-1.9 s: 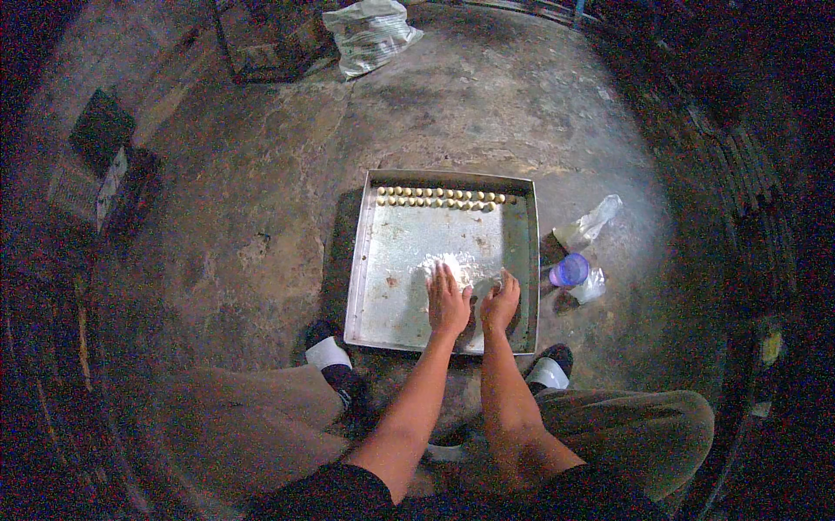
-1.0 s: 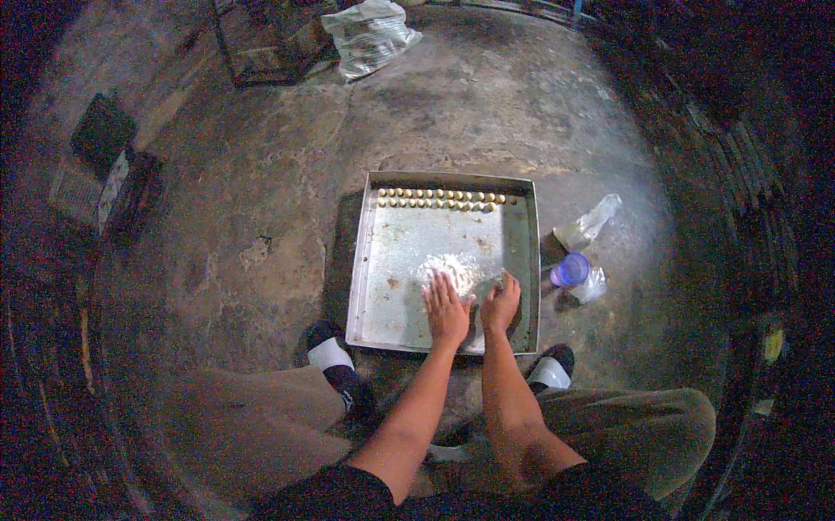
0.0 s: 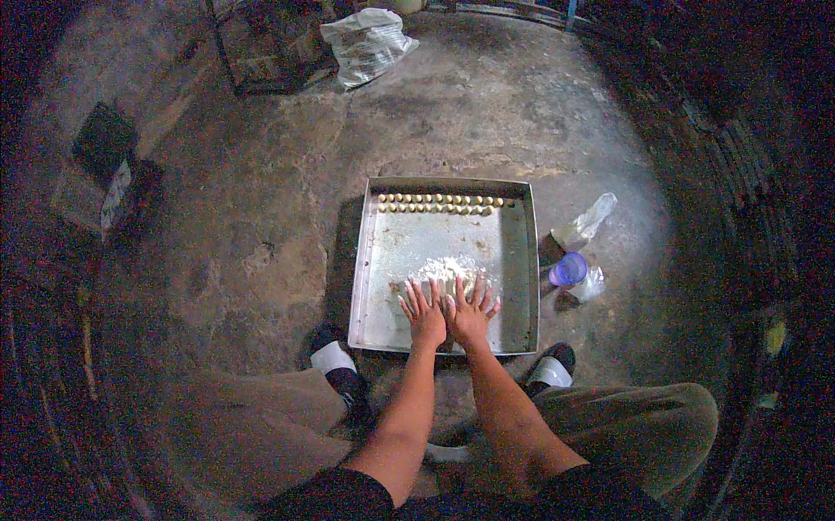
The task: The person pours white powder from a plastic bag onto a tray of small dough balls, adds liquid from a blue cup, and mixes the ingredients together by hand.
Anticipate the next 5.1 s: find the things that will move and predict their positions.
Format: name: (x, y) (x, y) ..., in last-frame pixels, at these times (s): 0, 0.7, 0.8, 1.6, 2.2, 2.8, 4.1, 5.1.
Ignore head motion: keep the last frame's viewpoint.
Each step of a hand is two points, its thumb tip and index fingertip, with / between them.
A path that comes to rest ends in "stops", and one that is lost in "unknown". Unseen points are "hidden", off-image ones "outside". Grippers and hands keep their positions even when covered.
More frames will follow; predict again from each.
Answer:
left hand: (440, 305)/(430, 279) (425, 299)/(410, 278) (426, 298)/(412, 277) (443, 306)/(446, 284) (445, 306)/(444, 281) (447, 303)/(441, 276) (433, 292)/(431, 274) (427, 298)/(424, 279)
right hand: (448, 300)/(460, 279) (442, 304)/(453, 280) (445, 303)/(458, 279) (450, 306)/(464, 282) (459, 301)/(478, 282) (464, 299)/(485, 280) (444, 292)/(451, 271) (437, 298)/(447, 275)

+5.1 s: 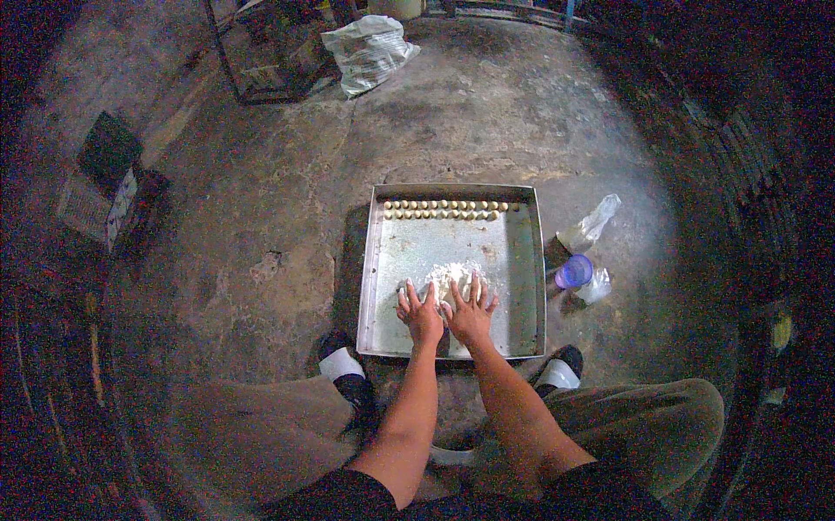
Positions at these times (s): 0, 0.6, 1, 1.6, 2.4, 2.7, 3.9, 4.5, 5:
pale lump of dough: (455, 293) (454, 292) (459, 293) (472, 300) (465, 300) (457, 301) (450, 303) (449, 291) (463, 304)
left hand: (435, 304)/(432, 285) (434, 304)/(426, 285) (445, 304)/(443, 287) (453, 315)/(443, 288) (441, 294)/(449, 272) (439, 297)/(446, 279) (435, 294)/(433, 290) (430, 292)/(426, 279) (451, 288)/(445, 263)
right hand: (445, 304)/(454, 280) (443, 305)/(456, 280) (450, 306)/(465, 282) (473, 305)/(494, 283) (456, 314)/(469, 295) (457, 321)/(464, 305) (455, 310)/(459, 310) (458, 291)/(456, 277) (466, 308)/(467, 305)

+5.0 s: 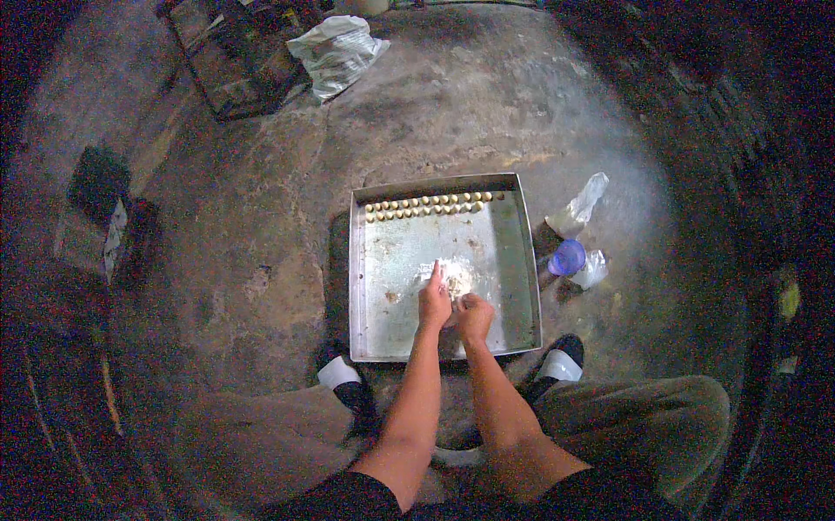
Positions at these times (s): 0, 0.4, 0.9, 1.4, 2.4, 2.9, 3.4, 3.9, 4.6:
pale lump of dough: (457, 301) (450, 294) (456, 288) (481, 291) (486, 278) (502, 270) (508, 268) (504, 268) (512, 274)
left hand: (443, 287)/(434, 261) (427, 290)/(418, 283) (444, 277)/(447, 266) (446, 276)/(439, 262) (451, 273)/(450, 263) (473, 298)/(469, 274) (461, 297)/(462, 273) (473, 303)/(475, 275) (468, 305)/(470, 280)
right hand: (460, 305)/(461, 301) (462, 285)/(462, 280) (455, 297)/(454, 295) (485, 286)/(490, 282) (489, 280)/(493, 269) (504, 277)/(505, 264) (508, 273)/(511, 266) (504, 274)/(508, 266) (513, 281)/(514, 268)

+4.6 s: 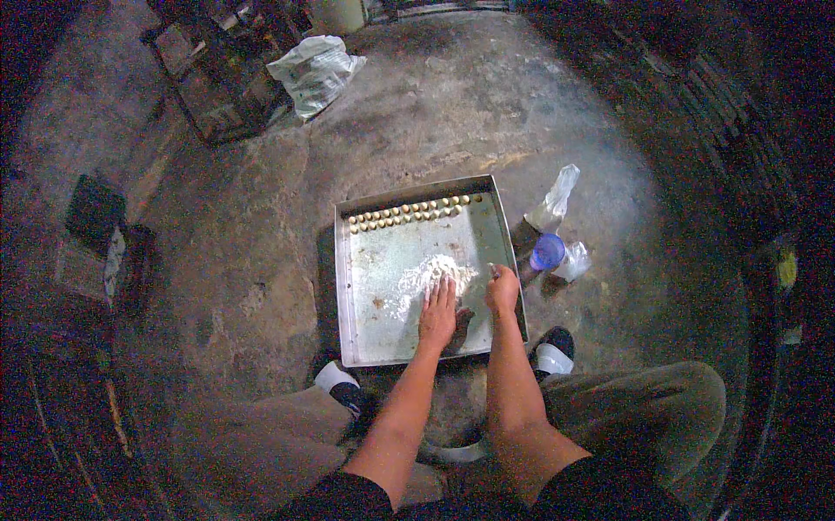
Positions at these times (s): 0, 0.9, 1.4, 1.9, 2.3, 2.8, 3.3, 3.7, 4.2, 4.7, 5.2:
pale lump of dough: (494, 272) (471, 281) (470, 281) (462, 281) (473, 284) (468, 281) (469, 285) (446, 275) (452, 288) (441, 295) (457, 287)
left hand: (452, 306)/(452, 281) (446, 296)/(449, 270) (448, 301)/(451, 275) (448, 297)/(439, 273) (459, 290)/(443, 264) (455, 290)/(442, 264) (449, 294)/(442, 270) (425, 291)/(414, 274) (447, 287)/(446, 270) (430, 292)/(426, 278) (442, 281)/(451, 265)
right hand: (496, 279)/(496, 267) (480, 287)/(483, 268) (480, 286)/(483, 265) (479, 281)/(483, 259) (485, 284)/(488, 263) (478, 287)/(484, 265) (478, 287)/(482, 269) (441, 286)/(451, 265) (448, 296)/(463, 278) (449, 300)/(465, 284) (457, 285)/(463, 282)

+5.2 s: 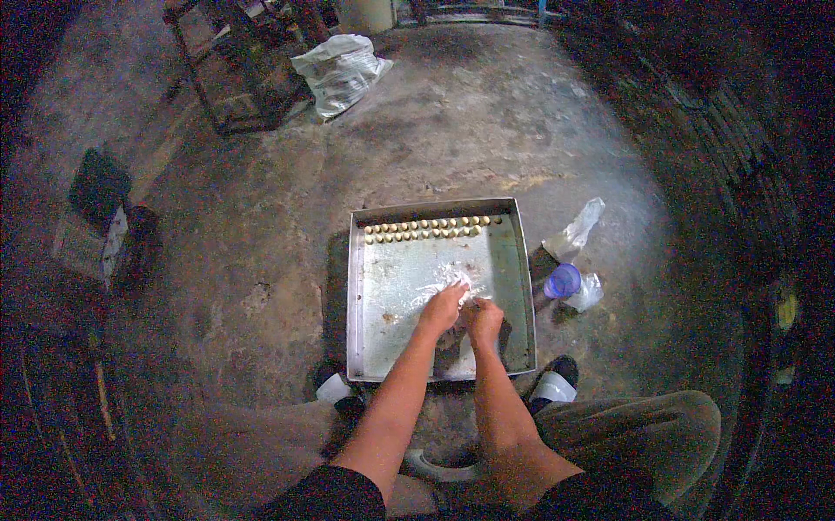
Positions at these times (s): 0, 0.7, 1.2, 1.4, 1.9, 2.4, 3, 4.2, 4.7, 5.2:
pale lump of dough: (468, 306) (469, 306) (435, 307) (457, 309) (469, 308) (458, 306) (442, 324) (450, 304) (459, 303) (455, 299)
left hand: (453, 299)/(464, 283) (432, 304)/(434, 297) (425, 305)/(426, 291) (449, 298)/(444, 278) (457, 307)/(458, 299) (448, 316)/(453, 306) (426, 327)/(420, 324) (442, 306)/(437, 297) (452, 303)/(448, 307) (448, 298)/(447, 294)
right hand: (468, 305)/(475, 302) (475, 302)/(478, 299) (443, 313)/(442, 305) (461, 309)/(462, 304) (481, 306)/(480, 300) (458, 309)/(463, 292) (447, 320)/(451, 316) (451, 304)/(460, 293) (464, 303)/(474, 298) (453, 305)/(459, 291)

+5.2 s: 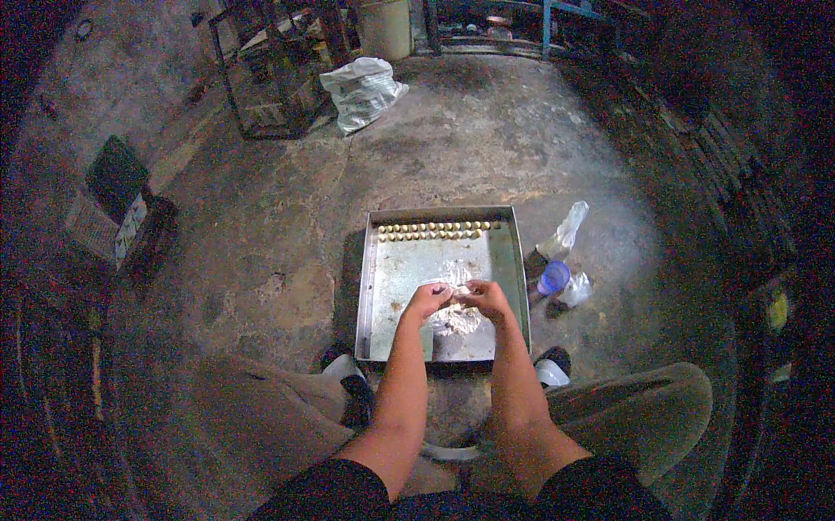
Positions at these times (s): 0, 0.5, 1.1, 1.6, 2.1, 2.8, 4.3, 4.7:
pale lump of dough: (459, 293) (443, 296) (453, 308) (457, 305) (452, 307) (466, 304) (459, 300) (452, 310)
left hand: (453, 292)/(451, 289) (438, 295)/(434, 295) (444, 308)/(438, 304) (439, 321)/(437, 295) (442, 312)/(441, 298) (456, 295)/(455, 291) (452, 295)/(444, 293) (433, 311)/(431, 299)
right hand: (457, 297)/(463, 286) (445, 308)/(446, 297) (458, 319)/(472, 302) (466, 309)/(477, 290) (458, 310)/(464, 302) (470, 307)/(479, 303) (466, 302)/(473, 299) (468, 309)/(471, 301)

